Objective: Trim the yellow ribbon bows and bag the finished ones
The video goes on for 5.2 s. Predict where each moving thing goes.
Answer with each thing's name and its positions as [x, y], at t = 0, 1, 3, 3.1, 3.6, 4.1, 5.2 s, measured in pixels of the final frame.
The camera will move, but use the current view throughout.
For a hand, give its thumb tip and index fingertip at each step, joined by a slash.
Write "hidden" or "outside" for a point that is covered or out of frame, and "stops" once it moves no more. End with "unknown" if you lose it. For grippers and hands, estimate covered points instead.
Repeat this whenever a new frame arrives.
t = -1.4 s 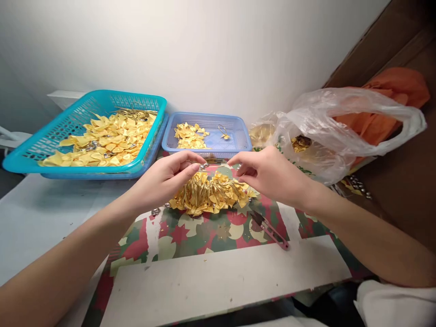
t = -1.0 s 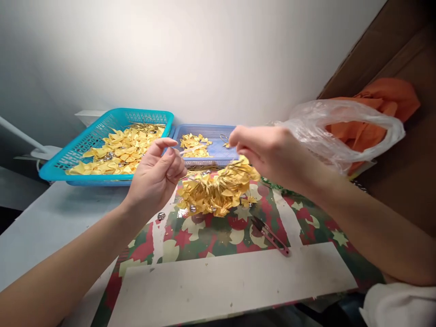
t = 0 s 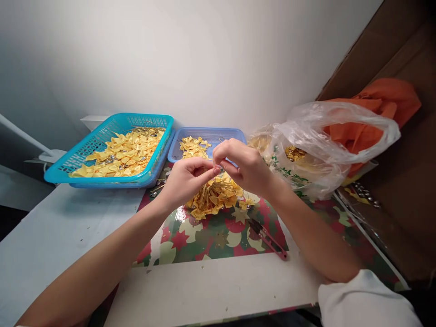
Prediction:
bunch of yellow ribbon bows: [214, 194] [204, 196] [212, 199] [215, 198] [213, 197] [208, 199] [212, 198]
left hand: [222, 169]/[217, 174] [209, 163]/[204, 174] [206, 183]/[210, 186] [203, 189]/[202, 194] [195, 194]/[189, 200] [206, 174]/[200, 178] [205, 182]/[192, 195]
right hand: [222, 159]/[216, 168] [210, 170]/[211, 175] unknown

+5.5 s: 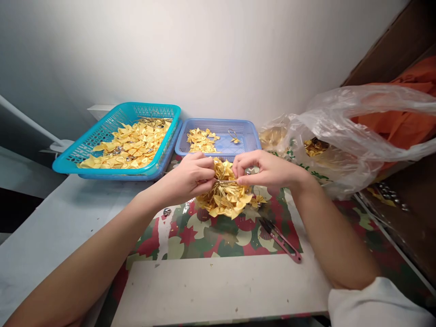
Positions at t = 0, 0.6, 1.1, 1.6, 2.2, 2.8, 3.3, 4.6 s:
bunch of yellow ribbon bows: [223, 191] [217, 195] [213, 192] [209, 196] [207, 196] [214, 192] stops
left hand: [216, 179]/[203, 191] [216, 180]/[205, 191] [200, 178]/[194, 186] [205, 184]/[206, 188] [203, 183]/[199, 190] [207, 179]/[200, 187] [216, 175]/[209, 184] [219, 177]/[216, 177]
right hand: [239, 181]/[247, 185] [223, 183]/[239, 189] [228, 190]/[239, 194] [222, 181]/[226, 191] [209, 186]/[218, 193] [218, 179]/[221, 185] [214, 180]/[220, 186] [217, 178]/[216, 174]

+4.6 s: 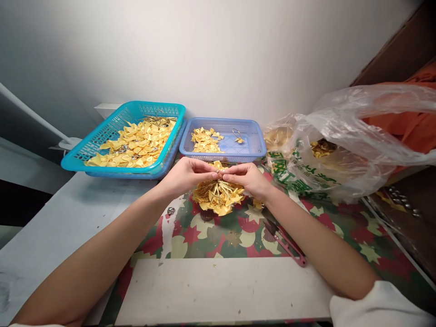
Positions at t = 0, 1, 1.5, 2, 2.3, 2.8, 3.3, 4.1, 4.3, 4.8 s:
right hand: [221, 178]/[220, 174] [223, 179]/[231, 172] [221, 174]/[219, 174] [222, 170]/[224, 176] [223, 170]/[224, 176] [220, 172]/[220, 178] [220, 175]/[219, 179] [219, 179]/[219, 175] [221, 176]/[221, 175] [218, 175]/[218, 177]

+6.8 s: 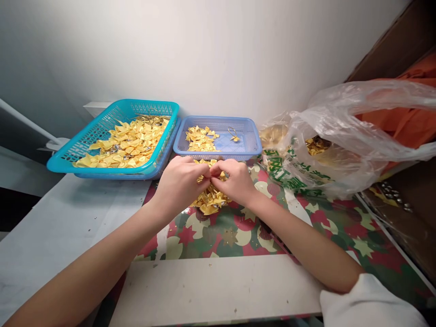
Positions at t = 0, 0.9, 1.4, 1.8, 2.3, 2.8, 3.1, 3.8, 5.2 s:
bunch of yellow ribbon bows: [210, 191] [210, 189] [210, 188] [210, 185] [211, 185] [210, 185] [209, 187] [209, 188] [219, 241]
left hand: [205, 174]/[204, 183] [203, 175]/[204, 179] [203, 174]/[202, 178] [197, 177]/[196, 182] [199, 175]/[196, 181] [201, 173]/[197, 180] [206, 176]/[199, 183] [204, 170]/[198, 179] [208, 216]/[199, 235]
right hand: [213, 176]/[210, 179] [211, 175]/[211, 180] [206, 172]/[210, 169] [214, 173]/[222, 167] [216, 172]/[222, 169] [216, 175]/[215, 177] [213, 174]/[218, 177] [211, 170]/[211, 172] [230, 219]/[232, 217]

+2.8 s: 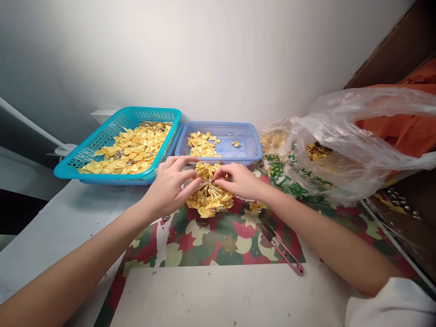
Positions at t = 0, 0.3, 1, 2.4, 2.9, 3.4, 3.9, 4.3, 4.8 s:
bunch of yellow ribbon bows: [210, 192] [210, 193] [209, 194] [218, 271] outside outside outside outside outside
left hand: [201, 179]/[197, 186] [206, 183]/[200, 189] [204, 176]/[199, 184] [207, 224]/[198, 243] [213, 235]/[207, 243] [221, 250]/[213, 249] [218, 248]/[214, 247] [219, 249]/[214, 247] [216, 244]/[212, 247]
right hand: [216, 181]/[215, 183] [214, 179]/[218, 183] [212, 176]/[211, 178] [230, 227]/[232, 225] [242, 272]/[241, 276] [234, 246]/[235, 249] [231, 243]/[232, 237] [232, 234]/[233, 235] [237, 231]/[232, 237]

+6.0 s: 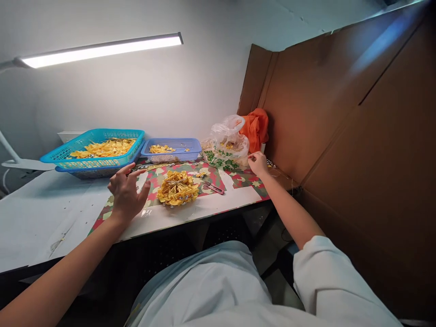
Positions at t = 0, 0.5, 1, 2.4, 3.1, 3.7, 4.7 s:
small clear plastic bag: hidden hidden [254, 167] [235, 154] [151, 190] [25, 213] [65, 237]
left hand: [149, 182]/[150, 171] [194, 272]/[192, 277] [215, 240]/[216, 241] [201, 193]/[184, 165] [139, 204]/[137, 202] [75, 224]/[55, 248] [128, 274]/[132, 259]
right hand: [251, 160]/[247, 160] [250, 173]/[248, 173] [239, 167]/[239, 157] [232, 118]/[233, 126] [182, 178]/[184, 168] [52, 252]/[76, 203] [96, 227]/[96, 230]

